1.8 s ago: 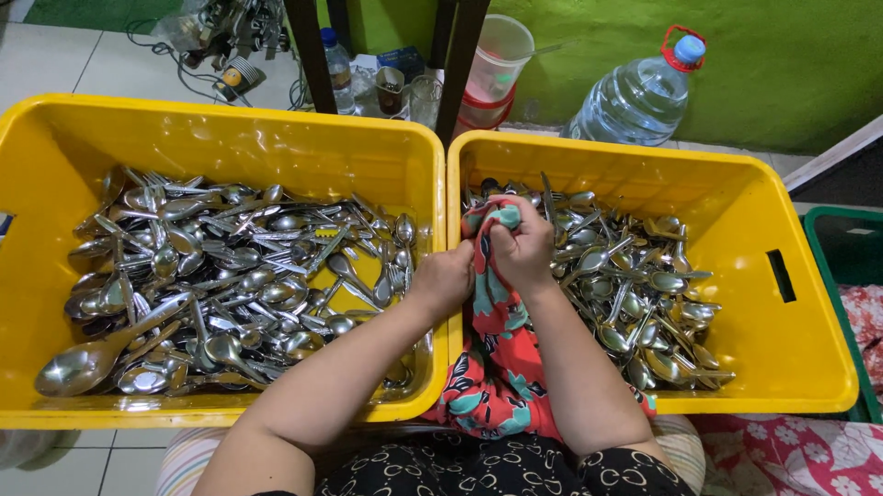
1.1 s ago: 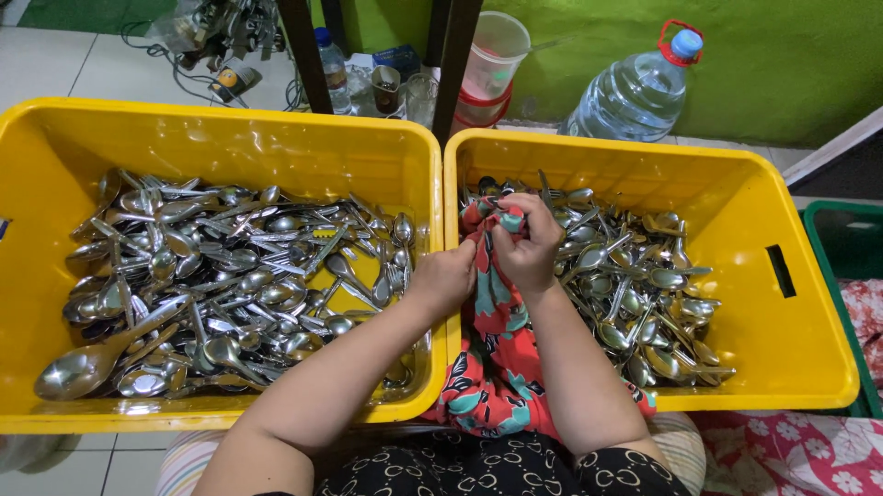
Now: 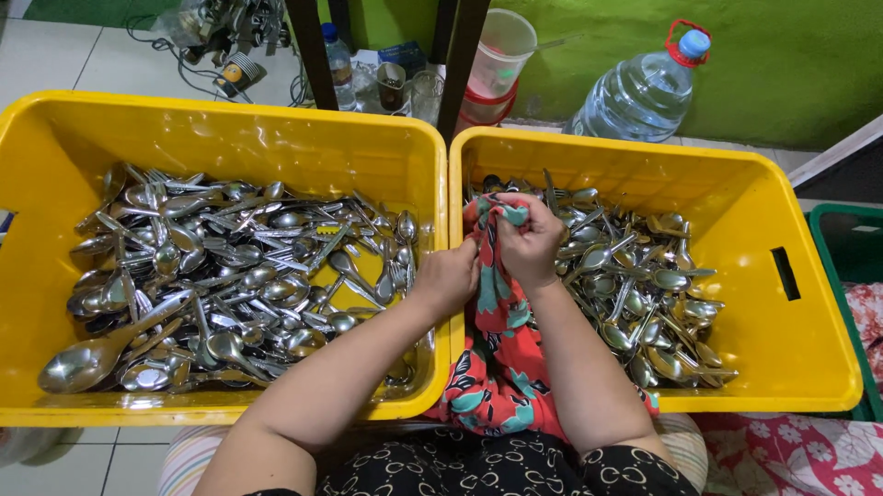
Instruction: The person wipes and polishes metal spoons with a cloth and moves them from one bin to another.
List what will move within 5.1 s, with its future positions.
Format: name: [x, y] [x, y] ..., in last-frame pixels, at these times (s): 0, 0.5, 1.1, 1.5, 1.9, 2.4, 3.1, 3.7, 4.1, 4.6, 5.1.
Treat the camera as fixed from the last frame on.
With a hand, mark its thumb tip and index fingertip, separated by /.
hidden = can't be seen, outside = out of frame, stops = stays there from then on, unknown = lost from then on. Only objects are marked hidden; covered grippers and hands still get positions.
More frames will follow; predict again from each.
red floral cloth: [505, 338] [505, 336] [505, 335] [503, 336] [498, 345] [507, 338] [501, 344] [498, 353] [499, 347] [494, 353] [495, 340]
bunch of metal spoons: [466, 234] [465, 232] [465, 231] [474, 245] [477, 212] [490, 211] [472, 249] [424, 234] [443, 233] [428, 236] [430, 224]
left hand: [478, 259]/[472, 253] [474, 257]/[469, 254] [476, 256]/[467, 254] [479, 252]/[470, 251] [473, 254]/[470, 249] [486, 250]/[480, 214] [462, 234]/[467, 223] [406, 186]/[398, 204] [438, 208]/[438, 221] [417, 195]/[411, 213] [397, 187]/[394, 207]
right hand: [502, 211]/[500, 198] [496, 217]/[483, 221] [495, 207]/[493, 218] [508, 203]/[518, 199] [481, 222]/[480, 211] [510, 215]/[502, 210] [468, 242]/[460, 237] [446, 265]/[438, 263] [449, 247]/[446, 255] [443, 259]/[437, 259] [472, 241]/[469, 242]

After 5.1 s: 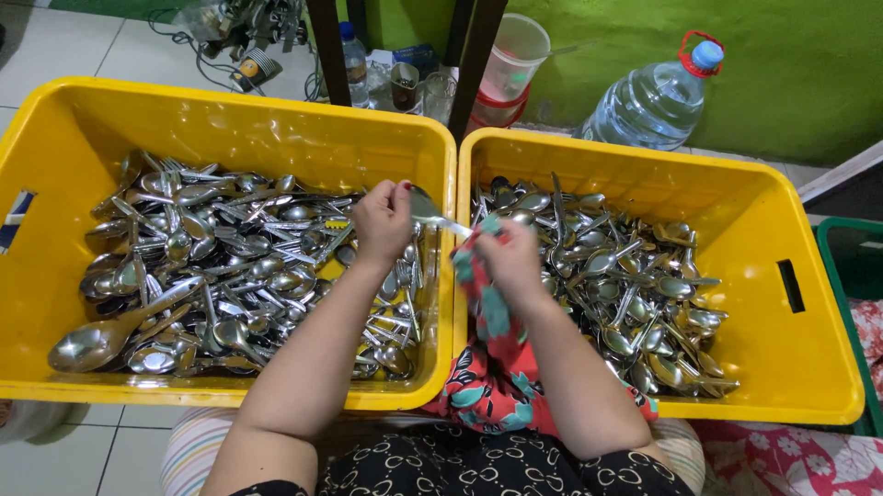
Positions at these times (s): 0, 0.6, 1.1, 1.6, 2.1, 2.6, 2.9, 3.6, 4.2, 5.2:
red floral cloth: [497, 338] [504, 332] [505, 321] [505, 327] [510, 322] [514, 317] [505, 329] [507, 329] [508, 321] [518, 314]
bunch of metal spoons: [437, 220] [465, 240] [477, 243] [468, 245] [490, 244] [496, 241] [474, 246] [475, 243] [494, 242] hidden
left hand: [406, 183]/[403, 203] [469, 239]/[470, 245] [474, 249]/[479, 257] [472, 248]/[478, 254] [483, 251]/[483, 266] [481, 251]/[477, 265] [480, 254]/[483, 269] [477, 251]/[478, 268] [483, 253]/[480, 267] [437, 202]/[429, 209]
right hand: [478, 239]/[475, 240] [490, 226]/[501, 204] [505, 214]/[505, 208] [482, 234]/[486, 220] [520, 219]/[522, 195] [534, 206]/[534, 191] [494, 225]/[493, 207] [502, 215]/[504, 204] [526, 200]/[526, 196] [612, 189]/[617, 191]

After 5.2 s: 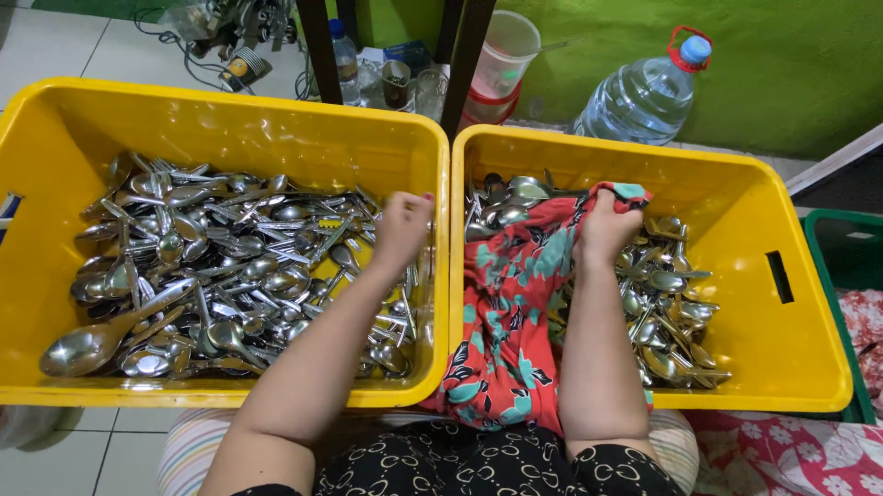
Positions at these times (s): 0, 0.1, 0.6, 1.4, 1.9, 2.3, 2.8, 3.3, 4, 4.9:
red floral cloth: [513, 310] [514, 306] [503, 299] [495, 293] [492, 293] [492, 292] [497, 305] [491, 302] [491, 307] [500, 311]
second bunch of metal spoons: hidden hidden hidden hidden hidden hidden [381, 231] [401, 237] [461, 209] [506, 250]
left hand: [431, 201]/[422, 207] [399, 200]/[386, 203] [390, 294]/[377, 277] [371, 285]/[377, 260] [387, 304]/[387, 291] [394, 282]/[374, 265] [377, 233]/[376, 228] [398, 249]/[389, 245] [459, 224]/[461, 219] [514, 273]/[518, 228]
right hand: [604, 185]/[608, 187] [598, 184]/[603, 185] [597, 202]/[544, 172] [542, 202]/[501, 184] [524, 204]/[490, 193] [524, 202]/[490, 191] [529, 202]/[492, 189] [533, 200]/[494, 187] [504, 223]/[497, 217] [553, 184]/[544, 180]

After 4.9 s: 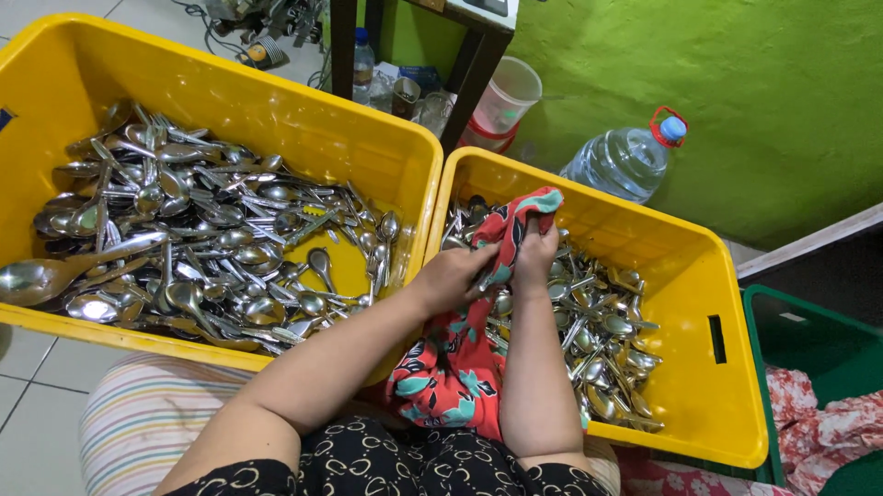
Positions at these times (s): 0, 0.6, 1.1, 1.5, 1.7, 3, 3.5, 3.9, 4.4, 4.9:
red floral cloth: [466, 320] [467, 323] [464, 320] [468, 315] [464, 317] [455, 329] [447, 336] [455, 331] stops
second bunch of metal spoons: [483, 262] [484, 253] [485, 245] [487, 252] [478, 238] [439, 236] [434, 229] stops
left hand: [487, 284]/[498, 242] [474, 266]/[475, 260] [478, 256]/[470, 253] [458, 238]/[451, 236] [468, 257]/[457, 263] [432, 239]/[428, 247] stops
right hand: [536, 211]/[528, 206] [529, 217]/[528, 208] [503, 225]/[502, 203] [528, 213]/[523, 205] [511, 211]/[496, 203] [460, 219]/[464, 217] [439, 218]/[445, 216] [437, 238]/[443, 233] [438, 230]/[444, 224] [437, 222]/[442, 212]

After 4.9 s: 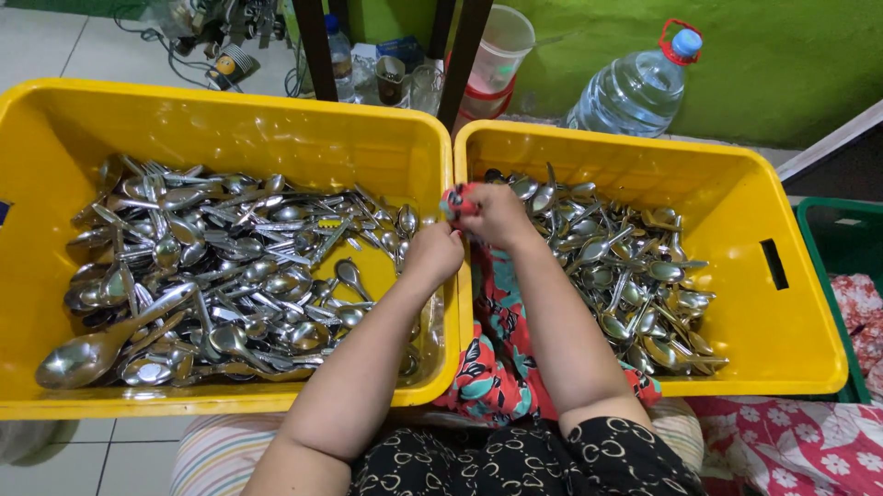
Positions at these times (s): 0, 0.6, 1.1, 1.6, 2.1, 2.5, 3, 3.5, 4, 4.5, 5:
second bunch of metal spoons: [454, 220] [453, 223] [462, 216] [463, 233] [470, 206] [462, 231] [470, 215] [466, 233] [466, 232] [471, 204] [467, 195]
left hand: [458, 233]/[450, 238] [455, 230]/[447, 237] [459, 232]/[449, 239] [466, 239]/[470, 228] [462, 226]/[460, 228] [466, 240]/[474, 229] [467, 235]/[462, 235] [470, 240]/[471, 234] [468, 240]/[471, 229] [467, 227]/[467, 228] [457, 222]/[461, 213]
right hand: [462, 213]/[465, 202] [460, 198]/[465, 191] [467, 193]/[478, 181] [478, 216]/[480, 199] [480, 193]/[492, 189] [481, 220]/[481, 201] [476, 201]/[486, 192] [466, 229]/[475, 212] [476, 229]/[470, 213] [492, 185]/[490, 178] [469, 204]/[465, 204]

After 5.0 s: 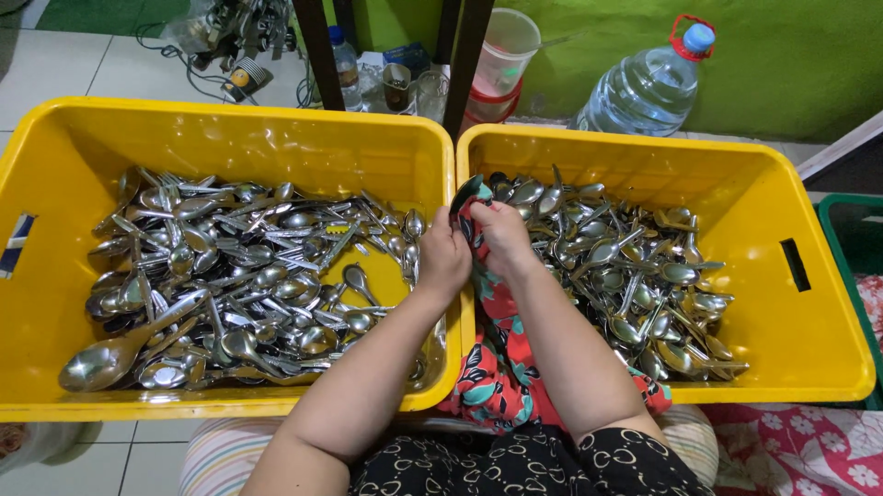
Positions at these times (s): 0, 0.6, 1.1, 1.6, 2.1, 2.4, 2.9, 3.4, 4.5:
red floral cloth: [505, 328] [504, 315] [508, 315] [507, 317] [508, 326] [507, 313] [505, 314] [517, 294] [503, 328]
second bunch of metal spoons: [465, 198] [470, 206] [484, 195] [484, 190] [481, 186] [488, 201] [488, 196] [471, 199] [460, 239]
left hand: [455, 226]/[459, 216] [468, 230]/[468, 232] [480, 234]/[477, 241] [476, 230]/[477, 240] [472, 229]/[476, 238] [483, 235]/[482, 248] [483, 235]/[485, 251] [467, 226]/[465, 241] [463, 244]/[464, 261]
right hand: [469, 207]/[465, 208] [488, 190]/[484, 188] [501, 183]/[496, 190] [493, 189]/[487, 194] [479, 200]/[472, 203] [517, 181]/[511, 186] [501, 189]/[497, 189] [559, 163]/[555, 157] [469, 230]/[468, 216]

